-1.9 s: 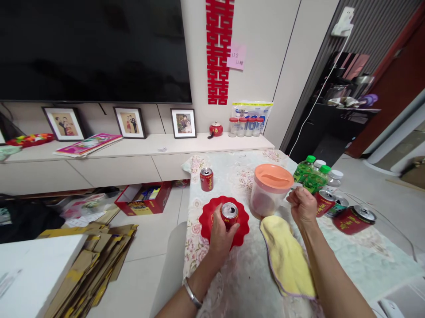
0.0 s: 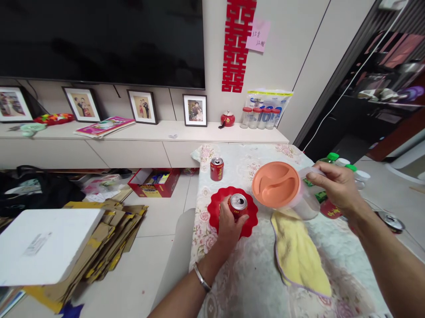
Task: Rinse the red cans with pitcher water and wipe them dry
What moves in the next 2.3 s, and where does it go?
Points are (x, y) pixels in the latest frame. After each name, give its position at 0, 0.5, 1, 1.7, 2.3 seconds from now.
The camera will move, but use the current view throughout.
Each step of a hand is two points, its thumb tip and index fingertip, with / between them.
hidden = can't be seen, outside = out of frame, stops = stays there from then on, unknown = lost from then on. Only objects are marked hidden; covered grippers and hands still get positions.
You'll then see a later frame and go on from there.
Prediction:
clear pitcher with orange lid: (286, 191) (280, 196) stops
right hand: (306, 173)/(312, 182) (291, 182)/(294, 186) (285, 182)/(290, 187) stops

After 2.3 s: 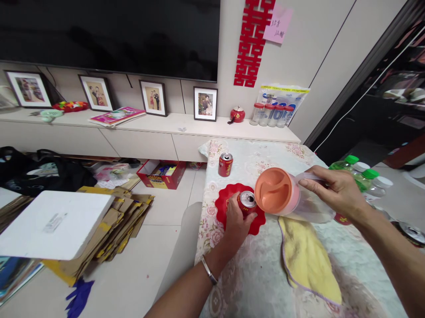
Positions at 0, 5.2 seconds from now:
right hand: (299, 181)/(306, 187) (288, 178)/(301, 183)

